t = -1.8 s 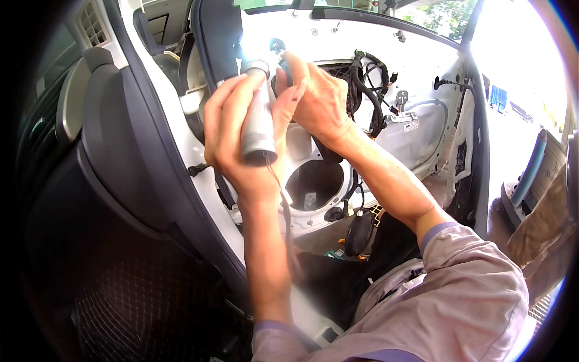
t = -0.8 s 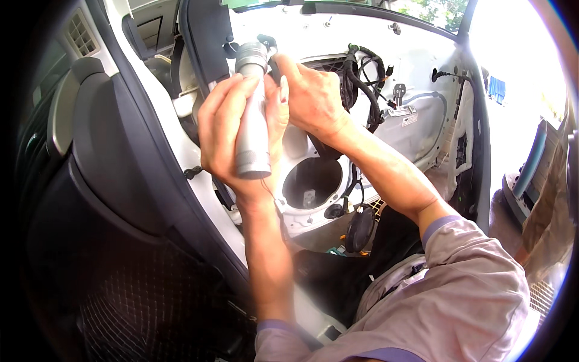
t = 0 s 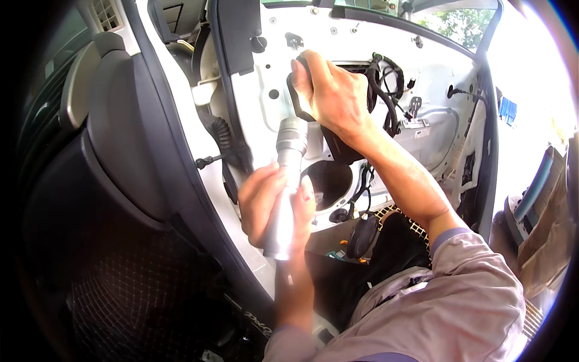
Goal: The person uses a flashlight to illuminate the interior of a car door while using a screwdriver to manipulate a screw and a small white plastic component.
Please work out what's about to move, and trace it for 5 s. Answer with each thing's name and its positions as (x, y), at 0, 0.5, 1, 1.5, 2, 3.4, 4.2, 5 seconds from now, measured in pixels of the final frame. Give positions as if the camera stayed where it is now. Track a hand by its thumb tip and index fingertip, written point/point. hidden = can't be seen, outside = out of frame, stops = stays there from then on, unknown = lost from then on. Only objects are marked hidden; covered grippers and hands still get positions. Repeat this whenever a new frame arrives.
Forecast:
silver flashlight: (285, 187) (296, 221) (299, 211) (305, 201) stops
left hand: (298, 191)/(274, 175) (320, 236)/(284, 226) (320, 205)/(295, 190) (327, 196)/(304, 184) (324, 197)/(307, 182) (326, 196)/(304, 183) (328, 196)/(304, 185) (328, 196)/(307, 188)

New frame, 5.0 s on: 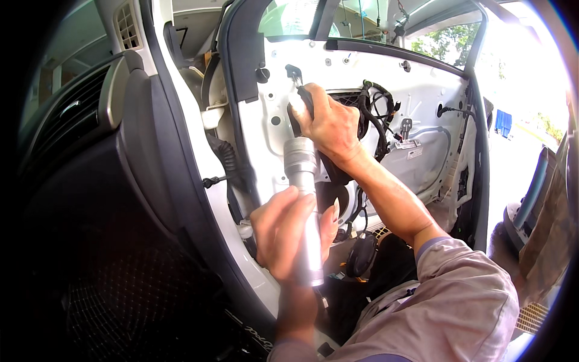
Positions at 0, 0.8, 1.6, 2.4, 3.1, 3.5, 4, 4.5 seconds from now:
silver flashlight: (305, 210) (307, 215) (309, 213) (308, 212) (304, 213) (308, 212) (277, 207) (298, 164)
left hand: (324, 205)/(307, 196) (326, 212)/(307, 200) (333, 210)/(311, 198) (330, 207)/(309, 196) (325, 209)/(306, 196) (329, 209)/(310, 195) (295, 205)/(273, 192) (321, 148)/(300, 137)
right hand: (299, 102)/(307, 90) (295, 104)/(305, 89) (298, 101)/(306, 87) (297, 101)/(305, 88) (298, 106)/(304, 90) (298, 105)/(310, 90) (298, 103)/(305, 98) (308, 111)/(294, 96)

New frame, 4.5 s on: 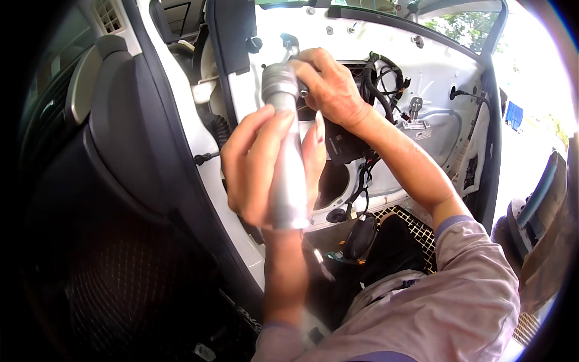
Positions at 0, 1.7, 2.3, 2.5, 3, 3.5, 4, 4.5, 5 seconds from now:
silver flashlight: (286, 145) (268, 87) (281, 80) (286, 81) (294, 77) (293, 85) (284, 105) (286, 111) (295, 119)
black-handled socket screwdriver: (299, 74) (302, 77) (305, 68) (305, 65) (307, 58) (324, 74) (322, 68) (317, 65) (317, 68)
left hand: (315, 126)/(288, 114) (277, 56)/(260, 61) (295, 49)/(274, 56) (300, 49)/(281, 56) (309, 49)/(286, 55) (307, 56)/(281, 61) (299, 71)/(267, 75) (303, 81)/(273, 80) (320, 84)/(280, 83)
right hand: (308, 82)/(291, 66) (302, 79)/(295, 63) (303, 67)/(294, 56) (306, 64)/(302, 56) (318, 69)/(307, 56) (321, 76)/(303, 67) (316, 63)/(301, 56) stops

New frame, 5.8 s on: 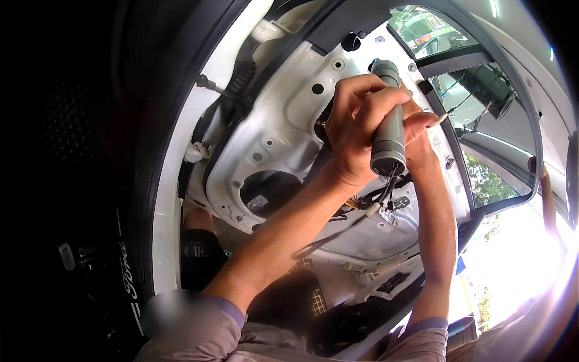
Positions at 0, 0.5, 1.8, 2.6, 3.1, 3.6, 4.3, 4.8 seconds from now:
silver flashlight: (387, 118) (363, 135) (351, 144) (355, 146) (355, 148) stops
left hand: (431, 124)/(410, 93) (412, 130)/(385, 105) (401, 137)/(373, 112) (408, 142)/(382, 113) (406, 148)/(380, 115) (406, 152)/(381, 118) (408, 158)/(382, 119) unknown
right hand: (373, 119)/(370, 106) (375, 110)/(381, 96) (378, 111)/(374, 96) (360, 121)/(378, 93) (354, 127)/(381, 91) (359, 124)/(381, 94) (382, 113)/(381, 100) (380, 117)/(380, 104)

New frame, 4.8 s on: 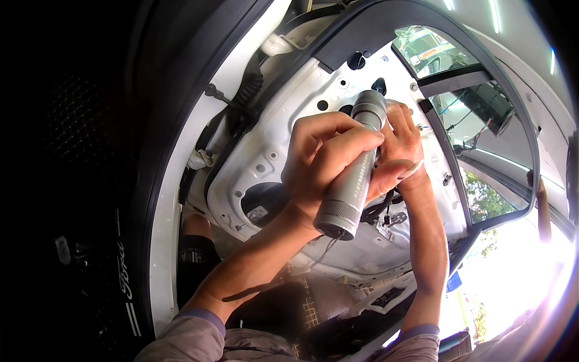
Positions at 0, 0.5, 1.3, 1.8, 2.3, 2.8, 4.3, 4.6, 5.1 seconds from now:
silver flashlight: (352, 165) (353, 166) (338, 165) (333, 165) (331, 166) (277, 104) (72, 225) (59, 241) (60, 231)
black-handled socket screwdriver: (379, 140) (380, 142) (371, 140) (371, 138) (372, 143) (368, 175) (110, 210) (94, 194) hidden
right hand: (376, 131)/(376, 119) (376, 136)/(377, 125) (370, 139)/(367, 127) (368, 143)/(363, 127) (368, 148)/(365, 132) (364, 186)/(360, 187) (87, 187)/(82, 188) (67, 197)/(67, 211) (49, 219)/(62, 236)

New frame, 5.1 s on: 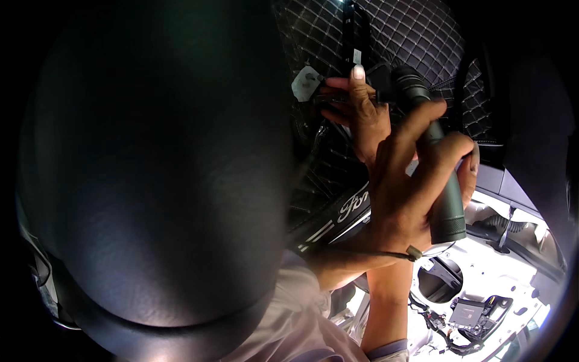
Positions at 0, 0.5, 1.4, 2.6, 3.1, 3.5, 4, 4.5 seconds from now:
silver flashlight: (432, 154) (421, 173) (453, 312) (504, 324) (499, 320) (505, 310) (511, 299) (510, 306)
black-handled socket screwdriver: hidden hidden outside (472, 351) (490, 352) (504, 342) (508, 331) (514, 316)
left hand: (459, 161)/(462, 145) (448, 173)/(445, 159) (458, 323)/(461, 309) (496, 344)/(520, 312) (483, 334)/(508, 329) (497, 320)/(512, 320) (507, 306)/(520, 307) (505, 312)/(519, 308)
right hand: (362, 67)/(331, 83) (462, 165)/(422, 155) outside/(456, 328) outside outside (499, 343)/(500, 350) (505, 327)/(507, 337) (509, 314)/(515, 321)

